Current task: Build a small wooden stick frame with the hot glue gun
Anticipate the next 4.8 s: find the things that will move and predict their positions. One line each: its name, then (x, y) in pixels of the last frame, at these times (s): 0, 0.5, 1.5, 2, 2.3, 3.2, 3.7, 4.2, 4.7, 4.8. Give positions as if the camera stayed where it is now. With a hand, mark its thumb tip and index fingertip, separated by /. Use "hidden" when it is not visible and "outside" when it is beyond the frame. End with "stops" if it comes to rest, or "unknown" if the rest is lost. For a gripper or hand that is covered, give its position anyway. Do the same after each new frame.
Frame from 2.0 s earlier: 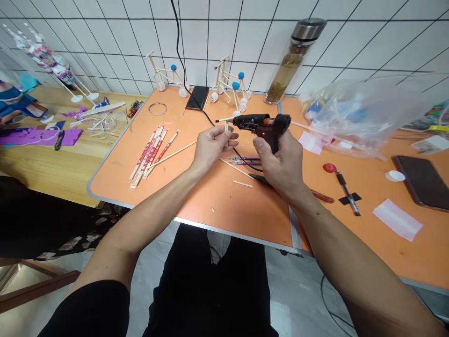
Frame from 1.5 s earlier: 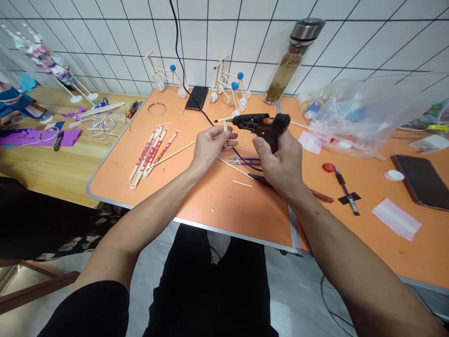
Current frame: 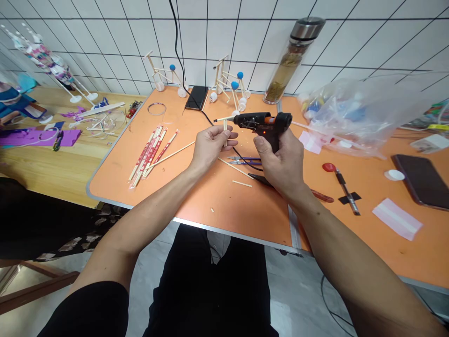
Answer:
black hot glue gun: (263, 124) (262, 124) (261, 125) (260, 126) (260, 125) (260, 125) (260, 125) (260, 125) (261, 125) (272, 118)
right hand: (255, 136)/(256, 129) (254, 135)/(255, 129) (256, 137)/(254, 134) (255, 138)/(253, 133) (254, 138)/(254, 134) (254, 138)/(253, 131) (255, 137)/(254, 132) (254, 138)/(253, 133) (254, 136)/(255, 132) (262, 131)/(265, 126)

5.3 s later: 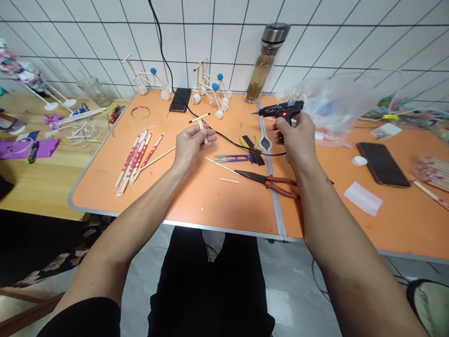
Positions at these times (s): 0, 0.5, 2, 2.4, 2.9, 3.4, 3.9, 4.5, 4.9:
black hot glue gun: (282, 111) (274, 125) (269, 128) (276, 128) stops
T-shaped wooden stick frame: (201, 124) (205, 126) (203, 127) (207, 131) (214, 132) (223, 129) (220, 131) stops
left hand: (208, 127)/(209, 127) (211, 130)/(212, 129) (211, 132)/(208, 129) (214, 131)/(213, 135) (224, 136)/(223, 140) (205, 127)/(205, 122) (204, 119)/(216, 123) (205, 120)/(216, 127) (205, 121)/(215, 127)
right hand: (276, 120)/(282, 118) (270, 131)/(268, 134) (273, 127)/(269, 121) (228, 145)/(224, 143) (212, 145)/(219, 149) (223, 141)/(227, 144) (224, 143)/(225, 147) stops

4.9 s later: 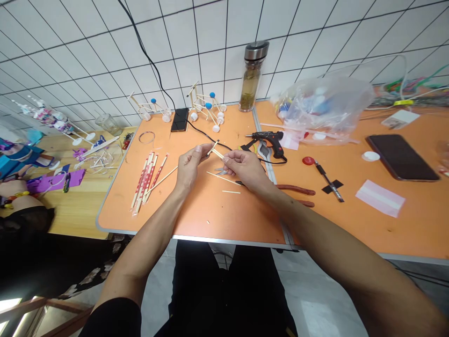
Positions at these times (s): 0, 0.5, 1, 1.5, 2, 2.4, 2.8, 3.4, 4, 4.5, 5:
T-shaped wooden stick frame: (215, 151) (215, 151) (215, 151) (215, 151) (216, 151) (216, 151) (216, 151) (215, 151) (218, 146) (212, 152) (197, 145)
left hand: (199, 145)/(211, 146) (200, 145)/(212, 147) (202, 146)/(213, 147) (202, 147)/(213, 147) (203, 147)/(214, 147) (203, 147)/(214, 147) (203, 148)/(214, 147) (201, 146)/(212, 146) (204, 152)/(206, 148) (218, 155)/(221, 155) (205, 146)/(204, 147)
right hand: (219, 159)/(224, 164) (219, 159)/(224, 164) (220, 159)/(224, 164) (220, 159)/(224, 164) (220, 159)/(225, 164) (220, 159)/(225, 164) (220, 159)/(225, 164) (220, 159)/(223, 163) (219, 153)/(223, 157) (211, 163)/(217, 163) (214, 169)/(215, 163)

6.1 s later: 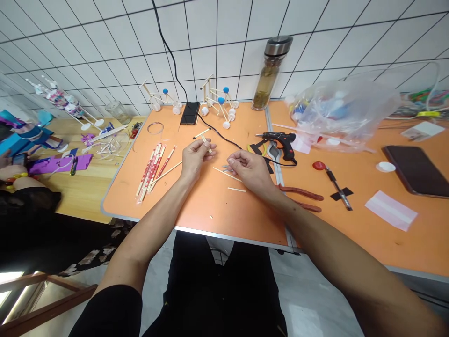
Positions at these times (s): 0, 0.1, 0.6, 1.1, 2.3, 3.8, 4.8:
T-shaped wooden stick frame: (204, 139) (204, 139) (205, 140) (206, 140) (207, 140) (220, 146) (216, 143)
left hand: (211, 139)/(210, 140) (211, 139)/(210, 140) (211, 140)/(211, 141) (212, 141)/(212, 142) (214, 141)/(213, 142) (228, 147)/(229, 153) (224, 145)/(224, 148)
right hand: (227, 160)/(228, 163) (228, 159)/(230, 165) (233, 162)/(230, 161) (228, 159)/(228, 159) (237, 146)/(235, 161) (227, 153)/(223, 162) (225, 154)/(226, 163)

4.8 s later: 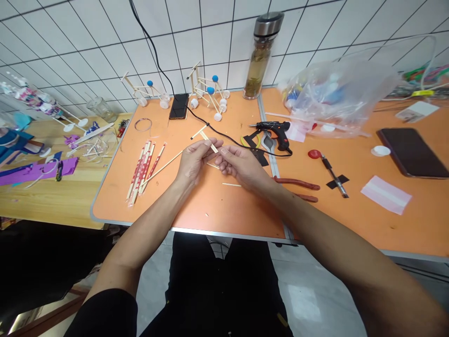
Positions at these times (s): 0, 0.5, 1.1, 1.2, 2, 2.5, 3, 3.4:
right hand: (216, 149)/(218, 158) (212, 154)/(218, 157) (212, 153)/(219, 159) (212, 153)/(219, 159) (212, 157)/(219, 160) (220, 161)/(220, 158) (219, 160)/(218, 157) (218, 157)/(219, 157)

